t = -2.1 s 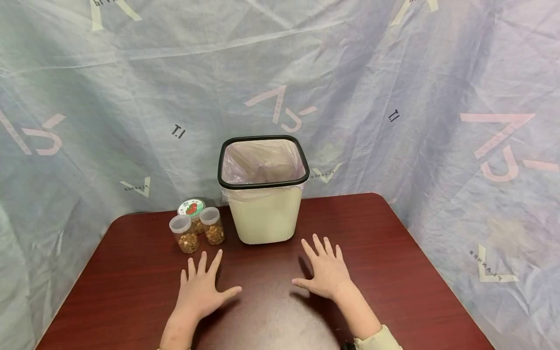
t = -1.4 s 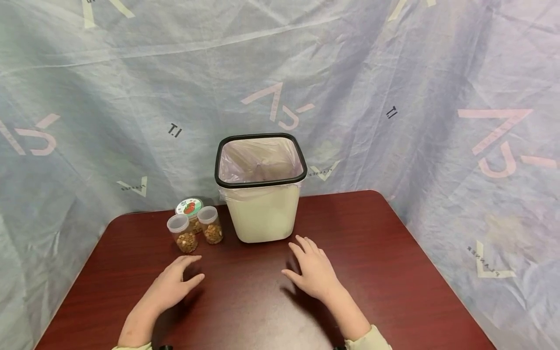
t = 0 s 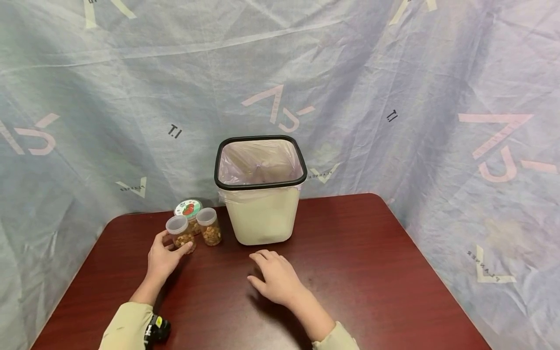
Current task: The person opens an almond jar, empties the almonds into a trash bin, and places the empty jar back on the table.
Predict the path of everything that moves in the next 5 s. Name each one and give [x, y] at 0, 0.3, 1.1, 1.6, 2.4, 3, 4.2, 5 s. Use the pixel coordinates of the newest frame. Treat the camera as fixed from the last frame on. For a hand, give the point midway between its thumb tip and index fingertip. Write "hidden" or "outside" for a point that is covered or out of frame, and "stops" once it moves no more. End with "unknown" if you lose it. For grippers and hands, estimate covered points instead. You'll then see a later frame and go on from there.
clear plastic almond jar: [181, 235] [182, 235] [181, 236] [181, 243] [209, 243] [233, 242] [256, 256] [258, 263]
translucent round jar lid: [177, 225] [177, 225] [176, 225] [178, 232] [216, 233] [249, 233] [277, 250] [278, 258]
left hand: [178, 236] [182, 236] [185, 240] [185, 246] [212, 243] [233, 243] [253, 257] [255, 265]
right hand: [249, 267] [247, 269] [247, 268] [270, 260] [286, 241] [277, 235] [272, 249] [274, 261]

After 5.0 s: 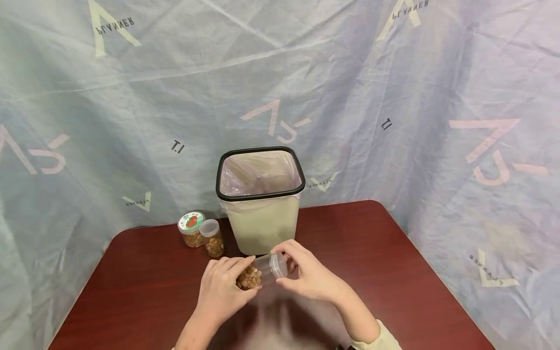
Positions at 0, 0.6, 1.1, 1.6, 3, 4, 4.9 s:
right hand: [275, 269] [278, 250] [276, 263] [273, 267] [273, 265] [278, 255] [276, 274]

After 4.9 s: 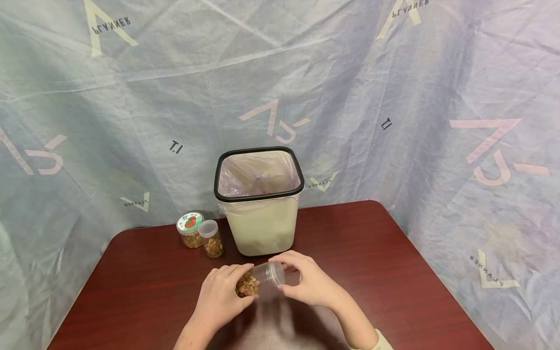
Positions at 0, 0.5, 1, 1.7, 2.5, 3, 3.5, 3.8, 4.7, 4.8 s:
translucent round jar lid: [277, 274] [284, 268] [294, 264] [308, 255] [313, 235] [313, 225] [314, 222] [312, 223] stops
right hand: [275, 275] [283, 269] [294, 264] [307, 256] [314, 236] [315, 226] stops

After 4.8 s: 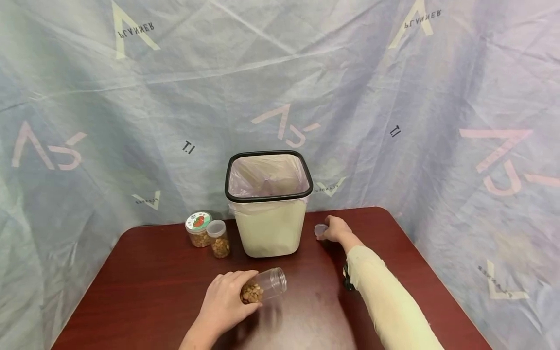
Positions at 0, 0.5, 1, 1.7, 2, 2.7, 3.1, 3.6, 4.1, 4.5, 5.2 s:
clear plastic almond jar: [263, 287] [265, 287] [268, 287] [269, 287] [265, 286] [260, 285] [252, 264] [233, 232] [229, 208] [230, 193] [230, 175]
left hand: [260, 290] [261, 290] [264, 290] [264, 290] [262, 290] [257, 288] [248, 266] [229, 235] [227, 212] [226, 198] [224, 179]
right hand: [323, 229] [328, 199] [323, 170] [309, 161] [306, 163] [305, 168] stops

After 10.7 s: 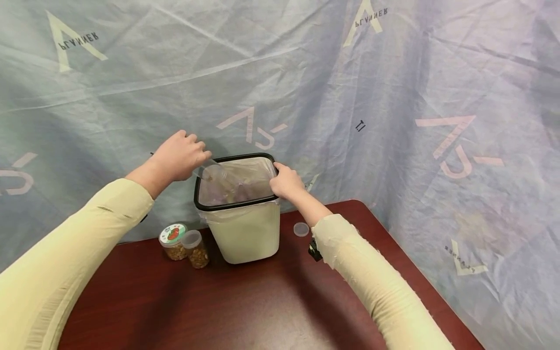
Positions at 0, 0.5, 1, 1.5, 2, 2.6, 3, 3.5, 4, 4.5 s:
clear plastic almond jar: [207, 170] [210, 169] [209, 160] [193, 158] [173, 172] [160, 194] [153, 210] [138, 232] [141, 249] [147, 258]
left hand: [197, 158] [203, 155] [194, 155] [180, 163] [166, 176] [160, 198] [155, 213] [141, 232] [143, 248] [149, 256]
right hand: [276, 171] [277, 171] [277, 171] [276, 170] [275, 165] [286, 176] [293, 192] [304, 211] [308, 224] [309, 233]

